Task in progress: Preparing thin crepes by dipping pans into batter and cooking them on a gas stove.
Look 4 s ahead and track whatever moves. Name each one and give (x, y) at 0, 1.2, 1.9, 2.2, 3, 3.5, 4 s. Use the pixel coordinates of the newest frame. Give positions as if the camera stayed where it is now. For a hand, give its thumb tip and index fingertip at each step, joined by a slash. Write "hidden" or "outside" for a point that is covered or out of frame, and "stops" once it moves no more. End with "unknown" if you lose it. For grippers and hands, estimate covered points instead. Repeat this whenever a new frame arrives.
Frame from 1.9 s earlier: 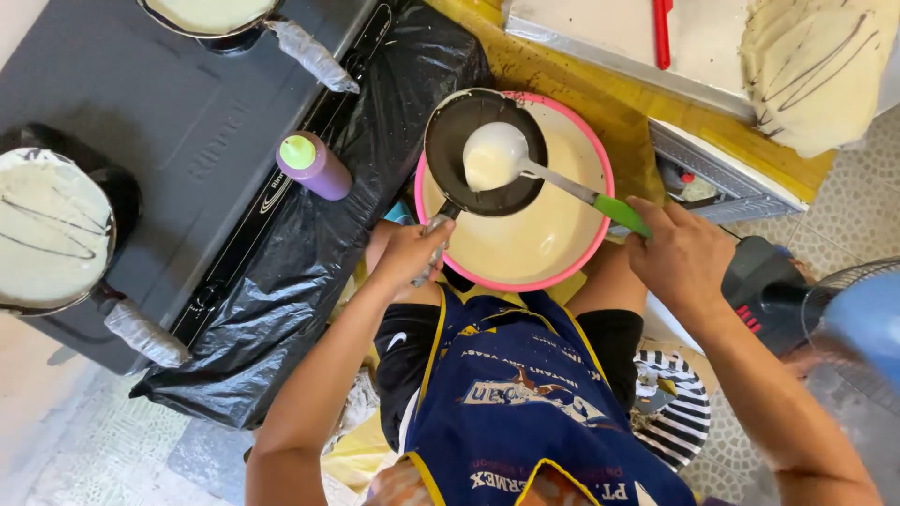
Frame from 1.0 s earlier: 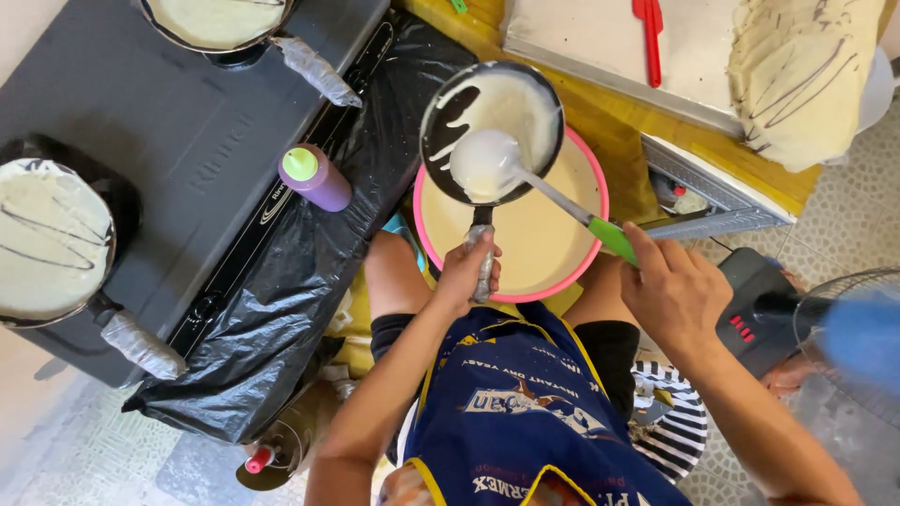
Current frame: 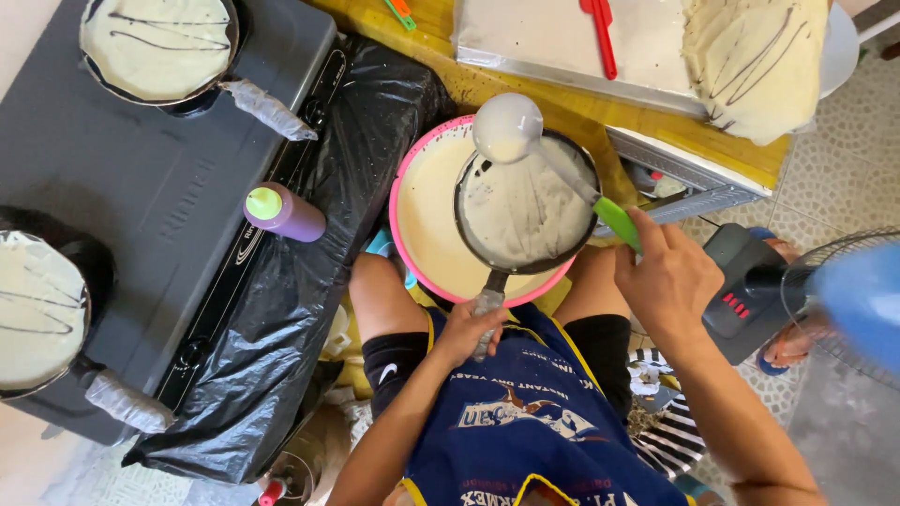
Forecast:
small black frying pan with wrapped handle: (527, 201) (478, 212) (456, 203) (381, 112) (171, 27) (166, 61) (166, 61)
small black frying pan with wrapped handle: (159, 39) (159, 39) (159, 39) outside (656, 73) (797, 65) outside
ladle with green handle: (565, 171) (546, 274) (565, 284) stops
left hand: (508, 311)/(502, 322) (412, 288)/(399, 278) (446, 294)/(431, 300) (412, 227)/(416, 238) (228, 96)/(266, 106) (409, 244)/(446, 260) (558, 219)/(535, 186)
right hand: (633, 246)/(634, 211) (566, 287)/(557, 274) (325, 132)/(336, 114) (222, 64)/(226, 82) (700, 216)/(658, 199) (747, 196)/(795, 164) (712, 140)/(678, 161)

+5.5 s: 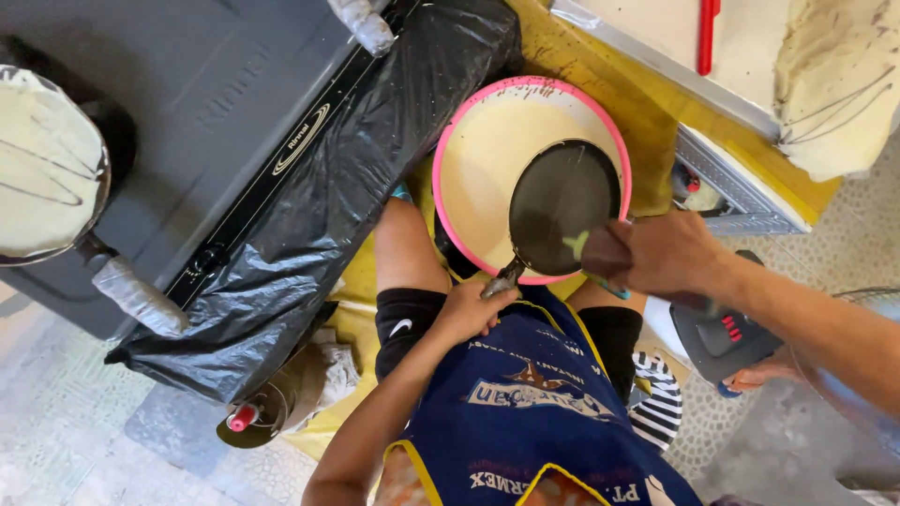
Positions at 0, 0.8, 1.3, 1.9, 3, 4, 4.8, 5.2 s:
small black frying pan with wrapped handle: (565, 207) (89, 178) (481, 170) (523, 154) (505, 114) (582, 159) (535, 154) (559, 185)
ladle with green handle: (607, 284) (588, 274) (577, 268) (658, 218) (621, 138) (665, 178) (646, 183) (597, 250)
purple squeeze bottle with green cap: (626, 256) (340, 129) stops
left hand: (519, 290)/(499, 314) (274, 341)/(284, 347) (439, 288)/(422, 306) (458, 227)/(426, 235) (493, 232)/(500, 250) (523, 252)/(505, 266) (492, 248)/(460, 252) (459, 242)/(456, 233)
right hand: (610, 288)/(614, 230) (321, 163)/(344, 100) (581, 275)/(590, 261) (738, 256)/(716, 222) (707, 219)/(698, 182) (706, 259)/(717, 229) (682, 254)/(693, 232) (634, 282)/(622, 263)

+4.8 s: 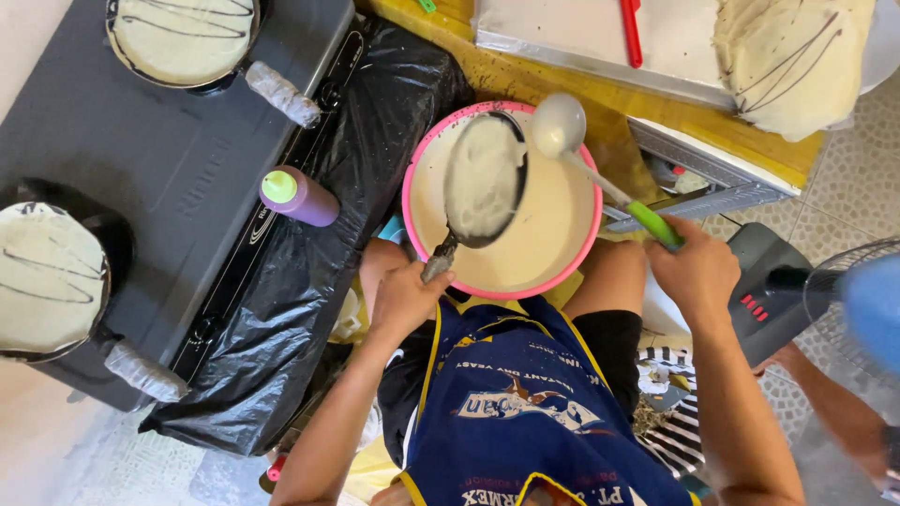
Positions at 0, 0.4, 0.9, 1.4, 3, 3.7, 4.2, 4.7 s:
small black frying pan with wrapped handle: (485, 179) (512, 203) (508, 185) (494, 176) (63, 268) stops
small black frying pan with wrapped handle: (42, 280) (42, 280) (42, 280) (70, 265) (842, 57) (258, 146) (224, 279) (495, 217)
ladle with green handle: (605, 183) (578, 255) (572, 268) (587, 269) stops
purple squeeze bottle with green cap: (300, 197) (300, 197) (300, 197) (300, 197) (300, 197) (311, 187) (320, 179) (538, 198)
left hand: (456, 275)/(432, 284) (420, 276)/(418, 267) (425, 274)/(427, 282) (392, 258)/(393, 269) (341, 299)/(300, 294) (444, 286)/(412, 255) (303, 385)/(310, 399) (468, 313)/(461, 330)
right hand: (652, 247)/(661, 222) (616, 281)/(604, 263) (569, 273)/(564, 254) (127, 357)/(159, 352) (762, 194)/(819, 161) (427, 246)/(410, 282) (303, 204)/(319, 150) (531, 223)/(531, 167)

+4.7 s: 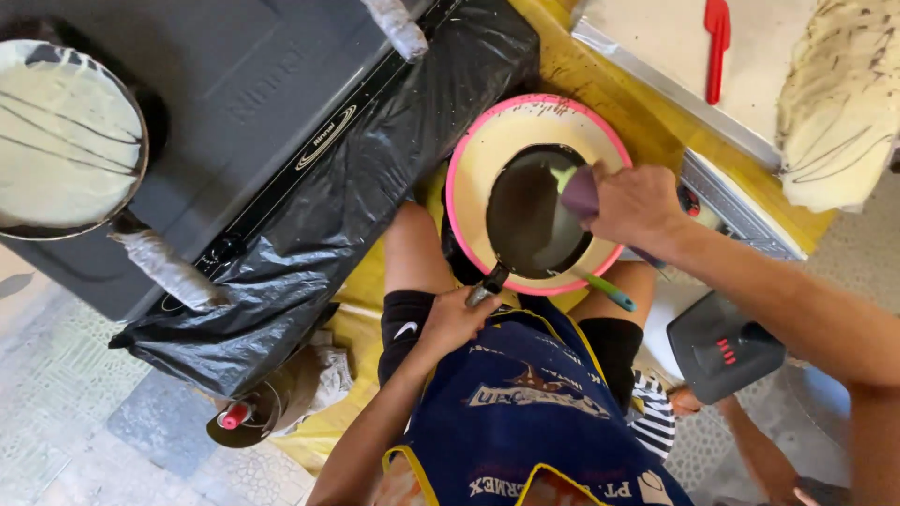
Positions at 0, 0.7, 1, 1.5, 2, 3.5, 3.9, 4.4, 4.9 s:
small black frying pan with wrapped handle: (541, 211) (401, 123) (108, 186) (507, 187) (539, 169) (577, 107) (595, 195) (623, 180) (650, 158)
ladle with green handle: (599, 284) (599, 284) (594, 280) (586, 274) (680, 229) (641, 177) (630, 200) (701, 165) (666, 183)
purple squeeze bottle with green cap: (598, 204) (576, 157) (358, 126) (368, 128) stops
left hand: (500, 298)/(484, 313) (412, 280)/(405, 292) (293, 341)/(301, 351) (461, 290)/(434, 309) (471, 247)/(446, 241) (535, 219)/(533, 241) (541, 246)/(522, 263) (555, 287)/(547, 300) (560, 268)/(550, 278)
right hand: (587, 227)/(599, 172) (557, 151)/(592, 110) (342, 161)/(363, 99) (594, 270)/(603, 288) (726, 257)/(722, 253) (731, 256)/(708, 226) (679, 267)/(685, 234) (768, 245)/(757, 216) (738, 265)/(739, 228)

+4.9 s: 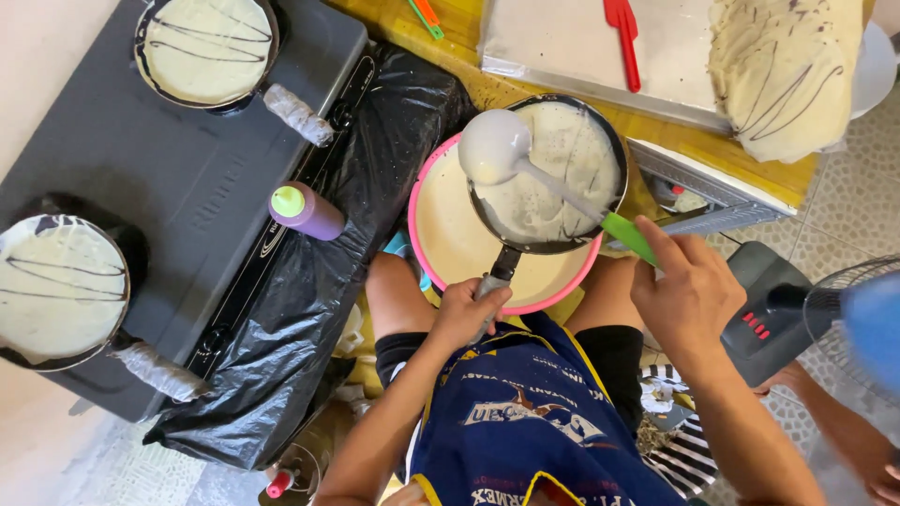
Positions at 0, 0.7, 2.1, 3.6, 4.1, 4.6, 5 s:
small black frying pan with wrapped handle: (208, 42) (208, 42) outside outside (374, 68) (200, 273) (360, 234)
small black frying pan with wrapped handle: (548, 173) (502, 195) (306, 32) (214, 57) stops
ladle with green handle: (565, 193) (575, 270) (583, 290) stops
purple squeeze bottle with green cap: (307, 211) (307, 211) (307, 211) (307, 211) (307, 211) (316, 211) (472, 232)
left hand: (507, 292)/(501, 303) (429, 270)/(413, 262) (356, 148)/(364, 167) (412, 233)/(440, 239) (516, 222)/(486, 197) (295, 387)/(295, 390) (387, 347)/(384, 355)
right hand: (659, 253)/(642, 218) (614, 292)/(598, 283) (287, 54)/(280, 67) outside (501, 180)/(464, 215) (308, 247)/(312, 180) (434, 249)/(456, 187)

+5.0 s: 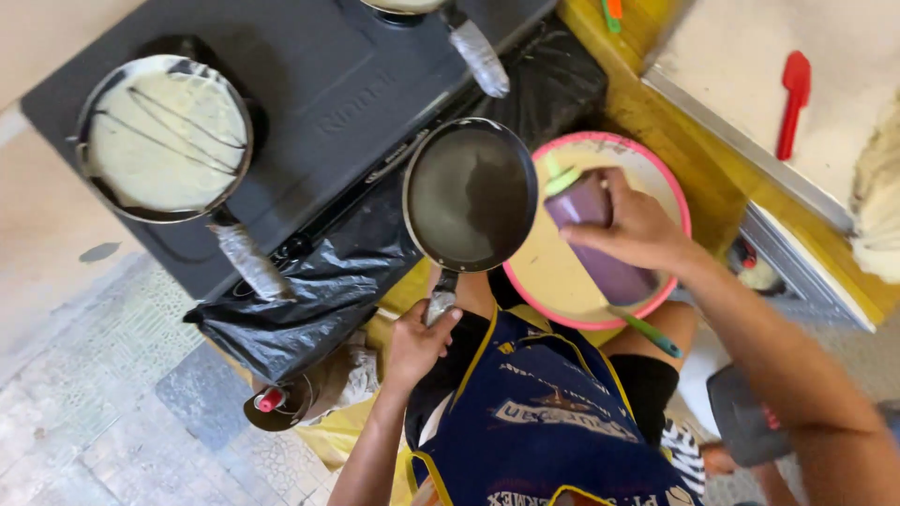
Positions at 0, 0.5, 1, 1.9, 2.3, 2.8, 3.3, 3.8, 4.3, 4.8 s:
small black frying pan with wrapped handle: (470, 194) (612, 236) (538, 189) (561, 207) (589, 205) (615, 190) (592, 163) (647, 154) (672, 223) (687, 209)
ladle with green handle: (640, 326) (640, 326) (640, 326) (638, 310) (736, 270) (706, 247) (742, 187) (730, 233) (748, 231) (774, 253)
purple squeeze bottle with green cap: (598, 236) (688, 289) (674, 196) (453, 147) stops
left hand: (458, 313)/(449, 319) (558, 324)/(544, 318) (498, 305)/(493, 312) (510, 305)/(494, 313) (522, 279)/(490, 271) (551, 247)/(538, 264) (535, 235)/(535, 254) (600, 245)/(594, 262) (598, 281)/(576, 286) (597, 290)/(581, 298)
right hand: (557, 238)/(592, 185) (654, 306)/(682, 258) (654, 187)/(676, 150) (655, 325)/(652, 332) (779, 307)/(776, 307) (763, 311)/(768, 277) (771, 259)/(787, 235) (770, 316)/(778, 285) (757, 311)/(777, 285) (794, 334)/(812, 307)

